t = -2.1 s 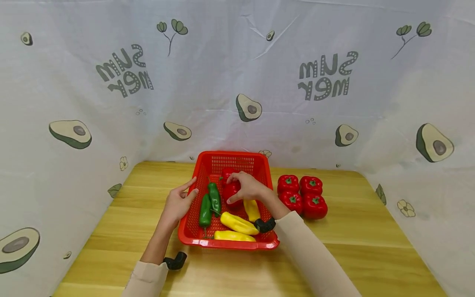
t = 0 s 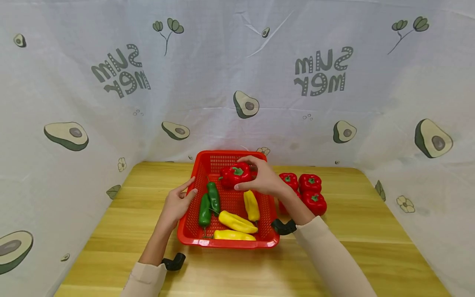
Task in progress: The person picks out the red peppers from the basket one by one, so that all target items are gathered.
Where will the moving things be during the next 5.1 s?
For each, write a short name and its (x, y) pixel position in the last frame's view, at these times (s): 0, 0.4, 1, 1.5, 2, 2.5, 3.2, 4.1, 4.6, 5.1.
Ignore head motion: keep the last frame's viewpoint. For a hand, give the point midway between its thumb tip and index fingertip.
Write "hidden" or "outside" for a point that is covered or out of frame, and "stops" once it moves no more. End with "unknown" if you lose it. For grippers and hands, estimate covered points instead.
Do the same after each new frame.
red bell pepper: (240, 175) (256, 180) (283, 192) (294, 209) (294, 221) (294, 225) (293, 224) stops
right hand: (245, 175) (261, 180) (289, 194) (300, 210) (301, 221) (302, 225) (306, 224) (286, 186) (262, 172) (241, 162)

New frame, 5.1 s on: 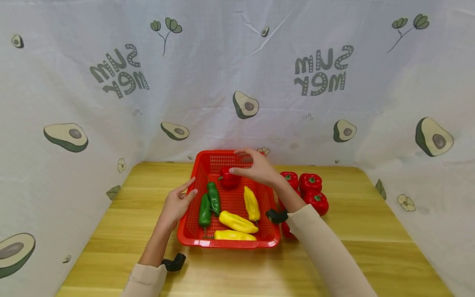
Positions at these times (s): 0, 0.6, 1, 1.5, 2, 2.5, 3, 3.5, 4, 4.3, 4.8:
red bell pepper: (230, 178) (230, 178) (229, 173) (232, 183) (233, 190) (232, 188) (232, 181) (243, 181) (259, 186) (273, 188) (296, 196)
right hand: (240, 162) (232, 165) (231, 173) (237, 182) (235, 187) (234, 189) (235, 182) (247, 181) (267, 188) (280, 189) (307, 196)

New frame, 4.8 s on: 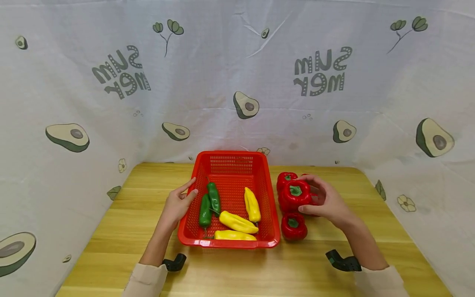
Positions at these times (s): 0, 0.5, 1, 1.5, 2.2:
red bell pepper: (296, 195) (317, 205) (323, 215) (323, 223) (321, 225)
right hand: (307, 195) (327, 205) (336, 215) (337, 223) (336, 225)

